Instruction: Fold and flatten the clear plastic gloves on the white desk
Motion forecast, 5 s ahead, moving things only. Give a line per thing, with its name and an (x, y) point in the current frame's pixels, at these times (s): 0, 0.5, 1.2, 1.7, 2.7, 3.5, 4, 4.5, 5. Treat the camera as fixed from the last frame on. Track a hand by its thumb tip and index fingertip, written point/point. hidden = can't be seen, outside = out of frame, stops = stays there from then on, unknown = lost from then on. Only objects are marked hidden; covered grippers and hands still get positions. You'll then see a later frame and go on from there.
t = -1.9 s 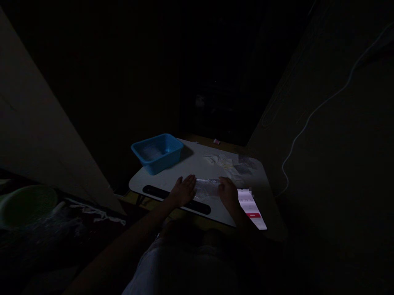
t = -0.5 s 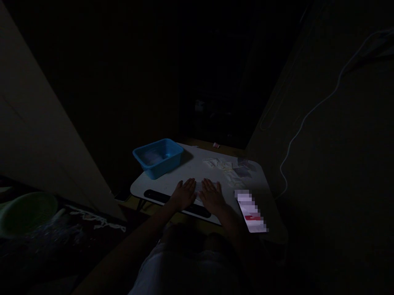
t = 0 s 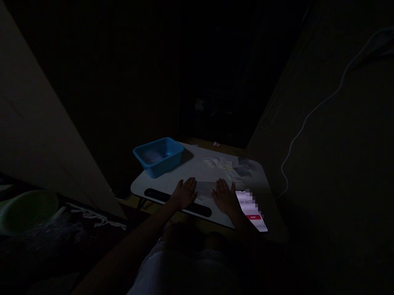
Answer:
right hand: (212, 190)/(216, 181) (209, 188)/(216, 179) (211, 189)/(218, 181) (212, 188)/(222, 181) (215, 189)/(220, 182) (209, 190)/(208, 187) (209, 191)/(210, 190) stops

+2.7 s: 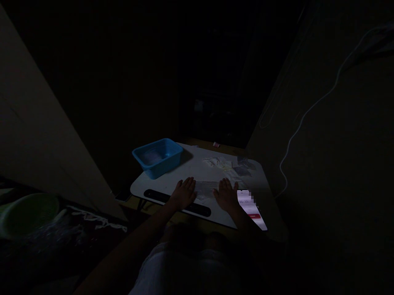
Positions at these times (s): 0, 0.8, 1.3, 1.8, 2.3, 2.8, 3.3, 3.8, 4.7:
left hand: (196, 192)/(196, 182) (198, 193)/(197, 179) (198, 193)/(196, 182) (198, 194)/(196, 183) (198, 193)/(196, 184) (196, 186)/(196, 187) (202, 177)/(203, 179) (205, 183)/(203, 186) (202, 187)/(205, 186)
right hand: (214, 189)/(220, 182) (208, 190)/(208, 187) (208, 191)/(209, 190) (213, 190)/(213, 190) (211, 189)/(210, 190) (209, 185)/(209, 187) stops

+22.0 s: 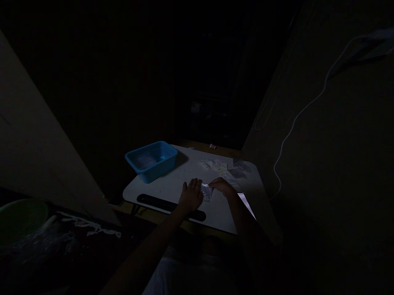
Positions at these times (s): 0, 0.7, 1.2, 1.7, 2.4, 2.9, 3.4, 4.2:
left hand: (201, 192)/(201, 181) (201, 191)/(201, 182) (199, 185)/(200, 183) (198, 184)/(197, 187) (198, 184)/(197, 186) (198, 183)/(196, 186) (197, 183)/(195, 186) (199, 184)/(197, 189)

